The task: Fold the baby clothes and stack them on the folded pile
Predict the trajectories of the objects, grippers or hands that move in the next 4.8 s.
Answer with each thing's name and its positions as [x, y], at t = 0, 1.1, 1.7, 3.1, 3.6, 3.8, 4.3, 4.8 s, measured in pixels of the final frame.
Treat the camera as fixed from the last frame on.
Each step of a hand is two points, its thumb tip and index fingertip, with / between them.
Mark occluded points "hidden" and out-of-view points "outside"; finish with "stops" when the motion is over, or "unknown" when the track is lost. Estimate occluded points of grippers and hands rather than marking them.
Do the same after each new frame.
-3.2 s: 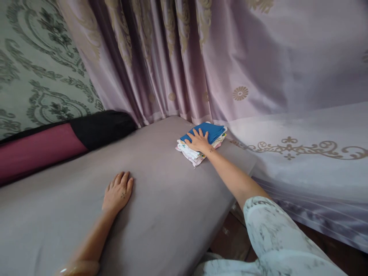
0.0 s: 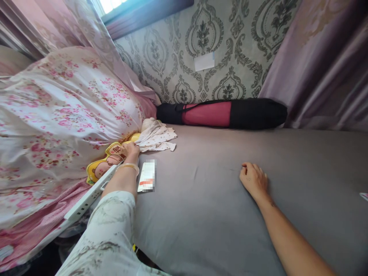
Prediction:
white printed baby shirt: [155, 137] [231, 157] [259, 157] [265, 184] [261, 179] [265, 178] [265, 180] [259, 185]
left hand: [139, 146]/[137, 145] [230, 131]/[224, 135] [238, 139]/[233, 142] [262, 165]/[262, 167] [253, 161]/[248, 163] [244, 161]/[236, 163] [231, 173]/[228, 169] [223, 165]/[225, 167]
right hand: [245, 169]/[243, 166] [239, 161]/[236, 157] [282, 149]/[273, 149] [271, 163]/[264, 166] [268, 160]/[266, 165] [272, 158]/[272, 163] [274, 158]/[275, 164] [268, 163]/[270, 165]

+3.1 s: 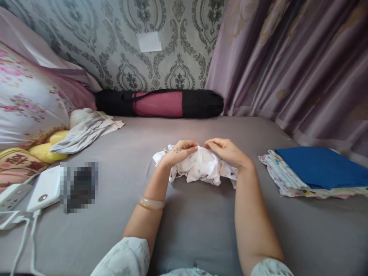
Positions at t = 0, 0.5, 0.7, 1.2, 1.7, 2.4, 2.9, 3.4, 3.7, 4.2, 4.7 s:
white printed baby shirt: [198, 164] [196, 161] [199, 159] [201, 160] [201, 163] [197, 166] [204, 169] [189, 167] [189, 199] [188, 141] [190, 178]
left hand: [200, 148]/[202, 150] [194, 145]/[192, 148] [187, 147]/[182, 150] [180, 159]/[178, 157] [173, 154]/[176, 155] [158, 163]/[160, 164] [177, 160]/[176, 161] [154, 151]/[156, 148] [140, 166]/[138, 161] [147, 109]/[143, 111] [159, 121]/[157, 121]
right hand: [207, 145]/[204, 148] [206, 143]/[206, 147] [209, 141]/[211, 145] [210, 141]/[212, 145] [206, 145]/[209, 147] [202, 150]/[205, 151] [210, 157]/[212, 158] [220, 160]/[216, 154] [247, 146]/[236, 136] [229, 115]/[225, 114] [237, 125]/[232, 126]

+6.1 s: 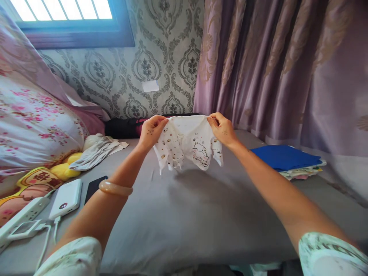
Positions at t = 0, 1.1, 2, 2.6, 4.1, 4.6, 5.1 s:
white printed baby shirt: [187, 142] [188, 187] [185, 168] [185, 168] [184, 163] stops
left hand: [168, 121]/[167, 124] [171, 160]/[171, 162] [171, 148]/[171, 151] [173, 148]/[170, 150] [144, 157]/[147, 155] [139, 160]/[137, 161] [141, 156]/[140, 156]
right hand: [207, 118]/[208, 121] [198, 160]/[200, 162] [193, 147]/[194, 149] [191, 146]/[191, 147] [229, 163]/[223, 163] [226, 156]/[227, 156] [225, 153]/[225, 153]

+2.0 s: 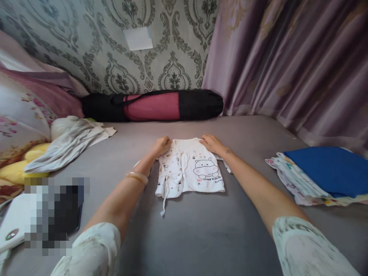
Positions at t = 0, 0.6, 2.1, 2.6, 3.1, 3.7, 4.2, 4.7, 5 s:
left hand: [171, 140]/[170, 143] [174, 140]/[170, 141] [131, 157]/[137, 153] [128, 156]/[126, 157] [130, 151]/[129, 150] [136, 147]/[136, 143] [171, 151]/[170, 143] [169, 158]/[170, 155] [188, 185]/[183, 186]
right hand: [200, 140]/[201, 141] [198, 138]/[198, 139] [250, 169]/[241, 165] [245, 155]/[245, 155] [244, 151]/[243, 150] [236, 149]/[233, 145] [208, 150]/[208, 142] [204, 152]/[202, 144] [185, 176]/[185, 177]

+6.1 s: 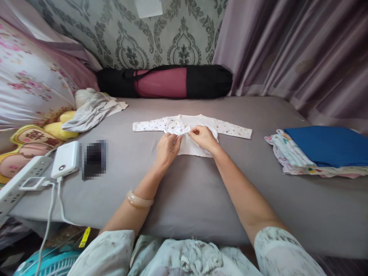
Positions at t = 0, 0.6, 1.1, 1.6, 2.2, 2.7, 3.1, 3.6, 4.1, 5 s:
left hand: [181, 137]/[179, 142] [190, 149]/[190, 149] [188, 147]/[191, 148] [198, 160]/[193, 156] [164, 142]/[162, 145] [171, 150]/[164, 155] [167, 152]/[162, 154] [168, 145]/[164, 144] [186, 148]/[190, 150] [221, 164]/[218, 160]
right hand: [190, 134]/[190, 135] [187, 137]/[185, 138] [187, 137]/[185, 137] [186, 141]/[183, 143] [215, 137]/[217, 141] [211, 154]/[220, 155] [215, 155]/[223, 155] [214, 156]/[222, 155] [212, 157]/[222, 157] [219, 133]/[215, 132]

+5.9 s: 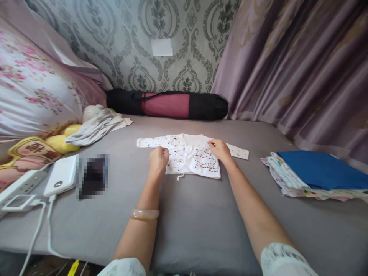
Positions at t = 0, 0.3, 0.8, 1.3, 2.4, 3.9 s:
left hand: [167, 151]/[167, 152] [168, 159]/[166, 162] [169, 164]/[165, 167] [167, 167]/[164, 168] [173, 153]/[170, 158] [186, 152]/[187, 152]
right hand: [210, 144]/[206, 144] [191, 140]/[190, 143] [185, 146]/[187, 143] [190, 142]/[188, 138] [196, 138]/[194, 137] [195, 143]/[192, 141]

